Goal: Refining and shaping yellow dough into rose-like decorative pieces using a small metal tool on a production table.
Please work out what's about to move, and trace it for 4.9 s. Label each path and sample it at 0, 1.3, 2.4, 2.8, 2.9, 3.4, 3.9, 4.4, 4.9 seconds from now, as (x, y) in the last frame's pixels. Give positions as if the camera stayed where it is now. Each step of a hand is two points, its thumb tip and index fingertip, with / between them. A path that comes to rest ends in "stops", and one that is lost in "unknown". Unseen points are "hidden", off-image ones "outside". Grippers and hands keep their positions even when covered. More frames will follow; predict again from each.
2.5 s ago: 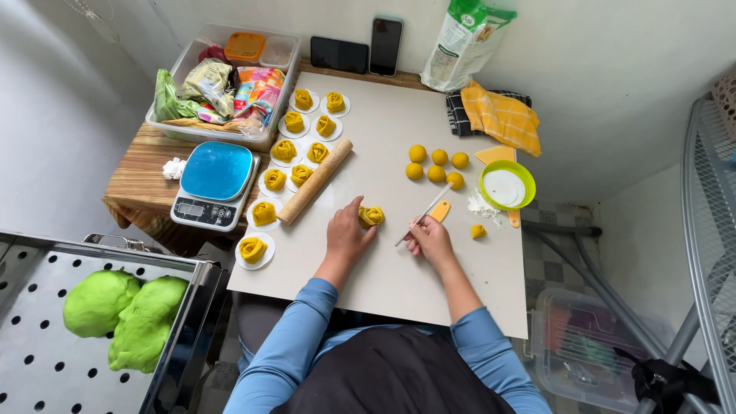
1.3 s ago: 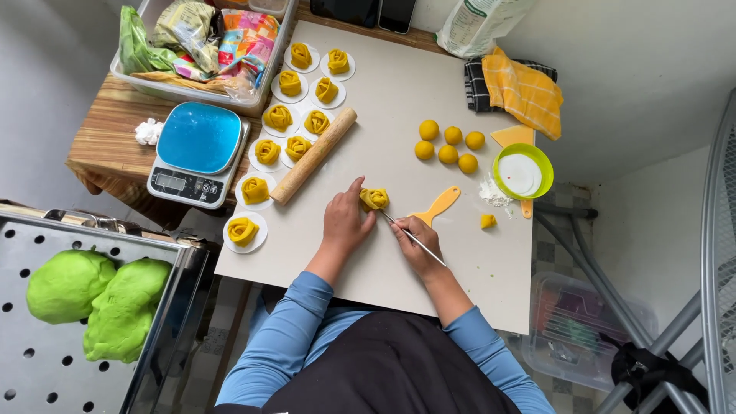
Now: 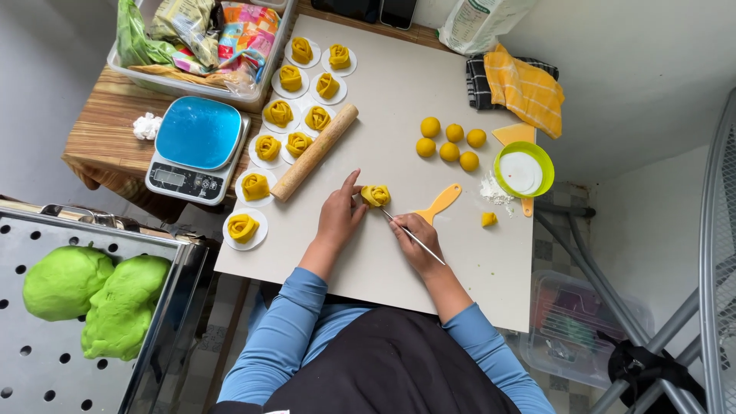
thin metal shaping tool: (413, 237) (408, 238) (413, 237) (410, 235) (413, 236) (416, 234) (433, 164) (396, 135) (400, 137)
left hand: (363, 208)/(357, 171) (367, 207)/(357, 173) (366, 207)/(362, 185) (365, 206)/(361, 186) (365, 206)/(361, 186) (365, 205)/(362, 186) (364, 200)/(366, 181) (361, 193)/(366, 179) (361, 193)/(364, 175)
right hand: (391, 223)/(396, 226) (387, 222)/(390, 226) (394, 221)/(398, 225) (390, 219)/(394, 223) (393, 219)/(397, 223) (393, 217)/(398, 220) (419, 163)/(414, 172) (384, 143)/(381, 161) (382, 146)/(380, 163)

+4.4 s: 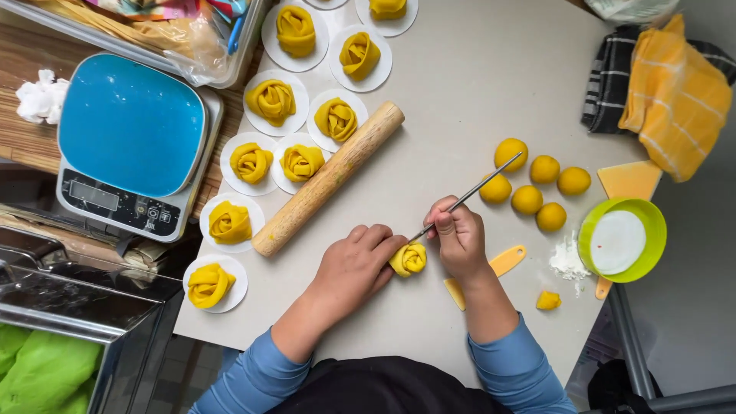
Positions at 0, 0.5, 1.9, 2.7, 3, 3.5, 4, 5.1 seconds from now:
left hand: (389, 265)/(400, 242) (389, 263)/(397, 234) (390, 262)/(391, 234) (389, 261)/(385, 236) (392, 264)/(382, 241) (394, 262)/(382, 244) (395, 263)/(385, 239) (396, 266)/(392, 236)
right hand: (442, 212)/(429, 226) (437, 212)/(425, 226) (426, 212)/(414, 225) (431, 211)/(419, 226) (430, 212)/(419, 223) (428, 212)/(417, 223) stops

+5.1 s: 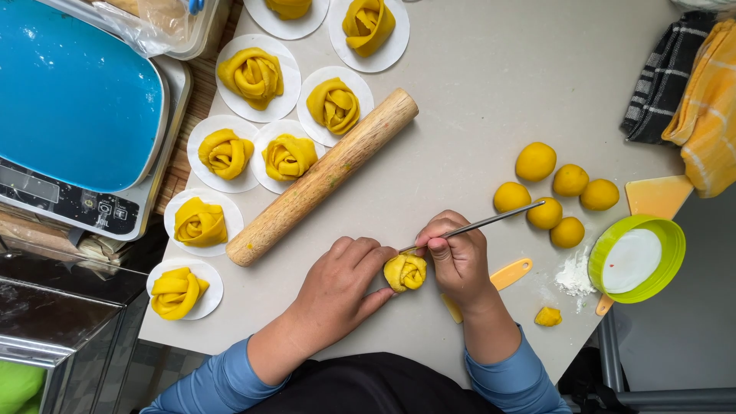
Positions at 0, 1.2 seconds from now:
left hand: (395, 290)/(393, 256) (408, 301)/(392, 255)

